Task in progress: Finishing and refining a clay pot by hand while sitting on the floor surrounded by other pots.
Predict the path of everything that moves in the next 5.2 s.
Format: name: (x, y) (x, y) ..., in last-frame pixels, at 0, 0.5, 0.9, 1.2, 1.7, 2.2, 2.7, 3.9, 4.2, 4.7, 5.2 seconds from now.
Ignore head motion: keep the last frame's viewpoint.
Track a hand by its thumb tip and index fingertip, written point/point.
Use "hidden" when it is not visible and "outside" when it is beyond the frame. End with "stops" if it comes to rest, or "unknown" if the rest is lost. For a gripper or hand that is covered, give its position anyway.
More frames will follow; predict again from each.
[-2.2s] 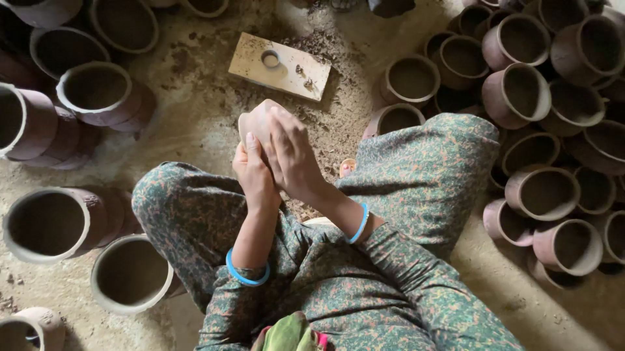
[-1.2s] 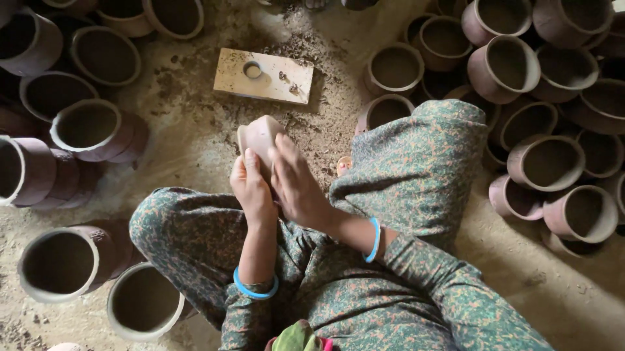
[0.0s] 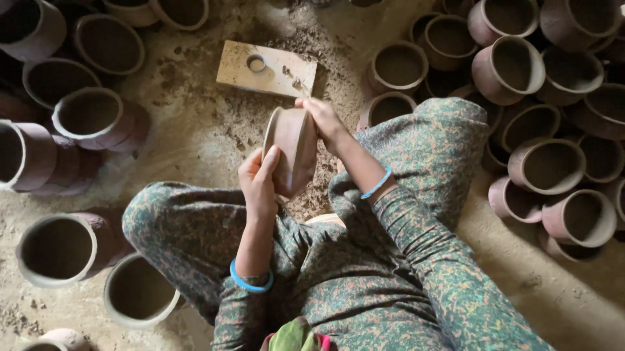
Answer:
unfired clay pot: (292, 151) (264, 142) (263, 142) (284, 152) (264, 144) (278, 157) (300, 151) (280, 146) (275, 143) (282, 143) (296, 156)
metal ring scraper: hidden hidden hidden hidden hidden hidden hidden (303, 179) (296, 172) (285, 165) (298, 111)
left hand: (273, 150)/(278, 162) (237, 145)/(249, 139) (244, 144)/(259, 139) (262, 153)/(270, 168) (244, 149)/(252, 170) (258, 153)/(267, 167) (273, 166)/(279, 162) (259, 147)/(263, 137) (266, 154)/(261, 137) (251, 149)/(269, 144) (279, 151)/(287, 152)
right hand: (306, 103)/(296, 106) (271, 184)/(264, 160) (269, 156)/(269, 128) (291, 98)/(286, 88) (268, 154)/(261, 135) (277, 139)/(265, 123) (333, 132)/(318, 128) (287, 197)/(299, 175) (285, 186)/(293, 157) (279, 176)/(279, 146) (294, 114)/(297, 102)

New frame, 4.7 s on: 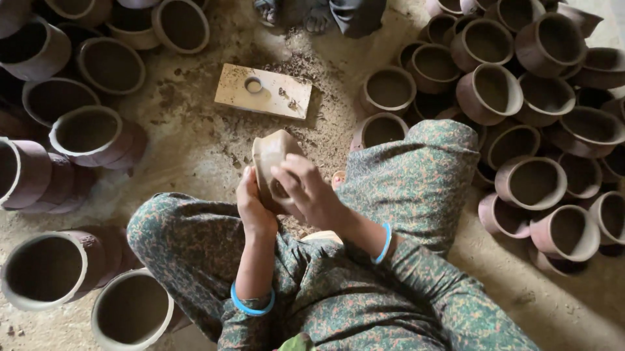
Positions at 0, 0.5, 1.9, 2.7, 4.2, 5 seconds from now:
unfired clay pot: (276, 166) (290, 178) (306, 149) (295, 166) (275, 170) (296, 182)
metal ring scraper: (280, 187) (291, 135) (351, 114) (339, 128) (327, 149) (308, 133)
left hand: (247, 172)/(264, 167) (273, 174)/(281, 174) (248, 172)/(280, 161) (253, 185)/(252, 143) (231, 179)/(238, 146) (255, 185)/(253, 150)
right hand: (274, 198)/(275, 169) (287, 138)/(290, 127) (354, 118)/(347, 102) (345, 139)/(332, 106) (329, 163)/(311, 139) (313, 141)/(290, 118)

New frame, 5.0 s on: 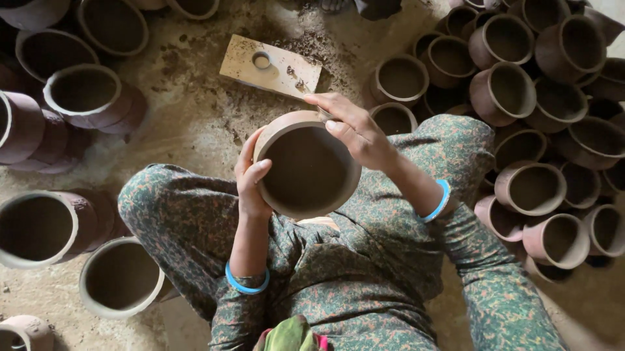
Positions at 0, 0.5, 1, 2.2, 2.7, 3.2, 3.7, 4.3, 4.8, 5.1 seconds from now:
unfired clay pot: (307, 165) (302, 164) (267, 144) (302, 147) (312, 157) (318, 160) (331, 189) (278, 147) (307, 164) (313, 173)
metal ring scraper: (327, 115) (317, 126) (317, 154) (355, 117) (348, 110) (342, 109) (297, 177) (332, 151) (339, 120) (338, 124)
left hand: (265, 163)/(265, 128) (256, 156)/(265, 124) (223, 157)/(235, 128) (274, 171)/(248, 127) (286, 180)/(264, 129) (290, 193)/(273, 127) (305, 188)/(299, 141) (247, 168)/(234, 130) (273, 177)/(262, 131) (286, 181)/(274, 135)
right hand: (333, 123)/(310, 97) (316, 138)/(286, 126) (313, 161)/(309, 134) (364, 119)/(353, 99) (353, 115)/(335, 96) (343, 113)/(327, 95) (307, 170)/(277, 170) (329, 163)/(325, 134) (348, 127)/(327, 104) (324, 139)/(302, 119)

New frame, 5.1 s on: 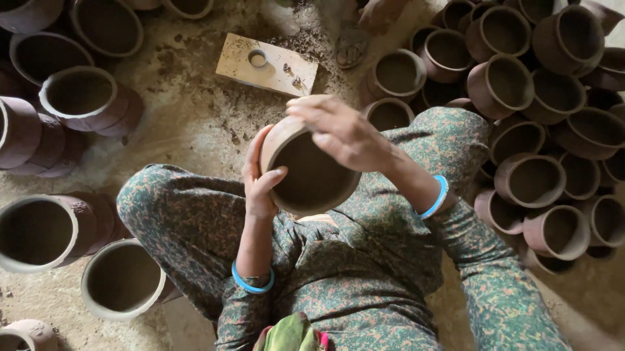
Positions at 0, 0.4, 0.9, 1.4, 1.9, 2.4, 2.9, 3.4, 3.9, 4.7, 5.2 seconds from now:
unfired clay pot: (310, 166) (288, 153) (294, 152) (305, 165) (281, 151) (266, 138) (297, 159) (303, 168) (298, 163) (247, 136) (301, 145)
metal ring scraper: (333, 115) (331, 121) (336, 114) (316, 124) (328, 129) (329, 155) (328, 113) (325, 119) (323, 124) hidden hidden
left hand: (282, 174)/(269, 128) (249, 165)/(242, 126) (255, 166)/(242, 124) (274, 174)/(264, 127) (241, 162)/(236, 125) (234, 159)/(227, 129) (260, 170)/(247, 126) (275, 175)/(265, 129) (262, 165)/(255, 127) (219, 158)/(210, 133) (255, 161)/(264, 134)
right hand: (320, 130)/(297, 110) (333, 136)/(312, 105) (345, 124)/(331, 91) (325, 131)/(301, 103) (326, 144)/(312, 110) (327, 172)/(333, 137) (337, 123)/(313, 99) (319, 132)/(301, 109) (317, 134)/(297, 116) (288, 185)/(285, 162) (354, 115)/(344, 101)

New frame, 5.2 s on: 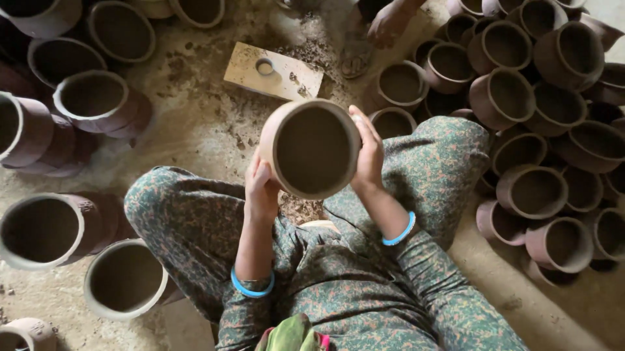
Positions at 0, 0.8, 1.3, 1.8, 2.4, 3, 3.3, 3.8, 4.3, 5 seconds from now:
unfired clay pot: (311, 148) (265, 139) (280, 142) (292, 144) (307, 168) (270, 144) (282, 146) (309, 171) (301, 166) (308, 167)
metal ring scraper: hidden (327, 143) (340, 130) (340, 105) (329, 136) (318, 167) (340, 134) (332, 129) (323, 125) (326, 124)
left hand: (266, 162)/(275, 137) (229, 157)/(239, 132) (244, 164)/(239, 129) (268, 175)/(243, 126) (272, 173)/(267, 133) (235, 162)/(243, 134) (241, 164)/(249, 133) (273, 178)/(272, 135) (263, 169)/(265, 132) (278, 171)/(273, 132)
right hand: (363, 121)/(353, 107) (319, 149)/(316, 127) (338, 137)/(337, 109) (342, 107)/(334, 86) (308, 142)/(278, 128) (315, 173)/(315, 145) (343, 141)/(345, 109) (334, 130)/(312, 105) (326, 140)/(294, 122) (336, 129)/(311, 105)

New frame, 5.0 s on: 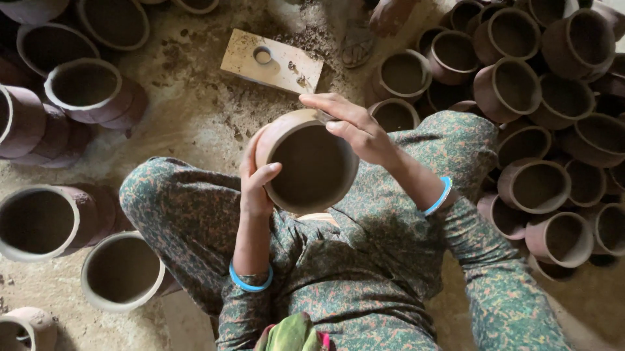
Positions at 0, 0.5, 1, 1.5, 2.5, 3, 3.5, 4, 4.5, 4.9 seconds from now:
unfired clay pot: (307, 162) (318, 175) (256, 132) (274, 144) (261, 124) (316, 137) (262, 136) (309, 147) (287, 145) (290, 152)
metal ring scraper: (325, 117) (288, 155) (311, 157) (308, 96) (336, 126) (343, 128) (350, 129) (354, 125) (356, 141) (339, 152)
left hand: (275, 166)/(269, 125) (281, 166)/(280, 125) (217, 153)/(226, 121) (232, 162)/(232, 123) (220, 155)/(238, 128) (284, 155)/(262, 133) (209, 146)/(225, 129) (261, 148)/(278, 134) (230, 153)/(249, 137) (235, 138)/(255, 127)
right hand: (336, 122)/(309, 97) (293, 158)/(267, 160) (305, 165)/(299, 137) (313, 110)/(298, 79) (335, 126)/(338, 107) (338, 131)/(324, 120) (360, 123)/(345, 115) (362, 120)/(353, 113) (365, 141)/(359, 128) (324, 165)/(339, 131)

